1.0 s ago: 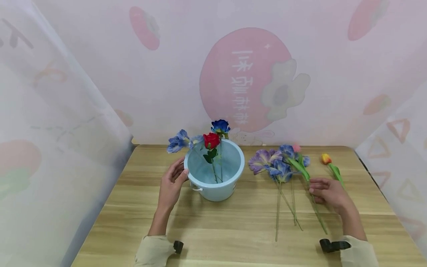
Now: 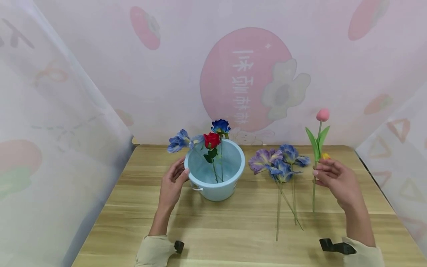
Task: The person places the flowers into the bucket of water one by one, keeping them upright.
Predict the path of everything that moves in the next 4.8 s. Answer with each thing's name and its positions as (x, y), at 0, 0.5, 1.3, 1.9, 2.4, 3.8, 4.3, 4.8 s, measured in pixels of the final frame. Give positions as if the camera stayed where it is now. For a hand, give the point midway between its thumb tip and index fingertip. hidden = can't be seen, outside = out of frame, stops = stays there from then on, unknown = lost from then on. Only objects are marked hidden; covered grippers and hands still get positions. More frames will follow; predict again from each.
pink tulip: (317, 156) (300, 137) (266, 113) (235, 115) (219, 129) (205, 147) (203, 150) (203, 150)
right hand: (305, 166) (287, 150) (254, 128) (225, 128) (211, 139) (200, 156) (208, 150) (233, 150)

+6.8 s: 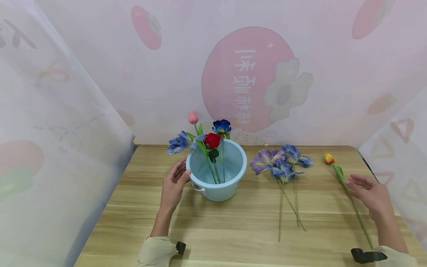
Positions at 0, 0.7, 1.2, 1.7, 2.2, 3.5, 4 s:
yellow-orange tulip: (346, 188) (345, 188) (343, 186) (337, 173) (325, 165) (288, 133) (277, 122)
right hand: (335, 178) (337, 187) (336, 187) (325, 177) (315, 168) (278, 136) (267, 124)

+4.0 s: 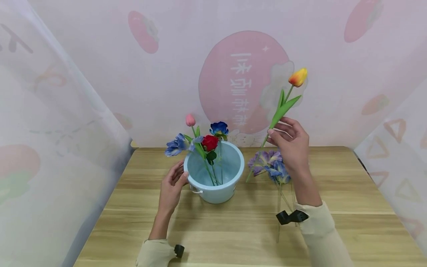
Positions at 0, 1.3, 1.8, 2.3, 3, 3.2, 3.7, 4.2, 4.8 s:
yellow-orange tulip: (274, 123) (232, 134) (224, 138) (220, 143) (222, 146) stops
right hand: (264, 125) (225, 134) (217, 141) (213, 145) (225, 141) (232, 141) (256, 147) (273, 157) (277, 170)

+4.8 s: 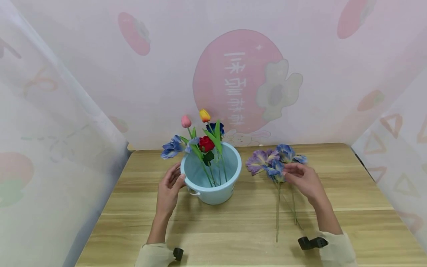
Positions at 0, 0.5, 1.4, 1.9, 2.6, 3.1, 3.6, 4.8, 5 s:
blue iris: (278, 181) (278, 181) (278, 181) (278, 175) (279, 166) (276, 148) (266, 127) (237, 114) (235, 120)
right hand: (275, 169) (275, 178) (268, 188) (269, 185) (270, 174) (267, 157) (253, 138) (227, 125) (224, 130)

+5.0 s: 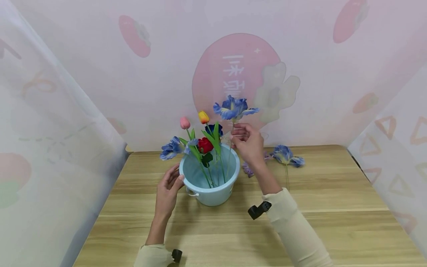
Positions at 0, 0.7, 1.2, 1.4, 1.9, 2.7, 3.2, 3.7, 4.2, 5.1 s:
blue iris: (234, 122) (227, 131) (226, 143) stops
purple iris: (249, 170) (249, 170) (249, 170) (249, 170) (249, 170) (249, 170) (249, 170) (249, 170) (261, 166) (272, 152)
right hand: (223, 132) (219, 140) (223, 144) (226, 144) (242, 145) (267, 156) (268, 166) (265, 174) (262, 179) (265, 170)

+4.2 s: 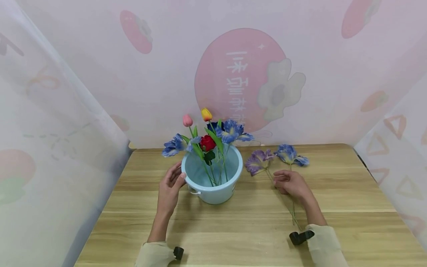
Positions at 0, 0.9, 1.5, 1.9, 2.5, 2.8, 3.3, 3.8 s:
purple iris: (264, 166) (275, 153) (277, 140) (272, 122) (253, 103) (241, 98) (221, 99) (211, 104)
right hand: (265, 178) (269, 169) (268, 157) (260, 141) (242, 126) (231, 122) (214, 123) (207, 127)

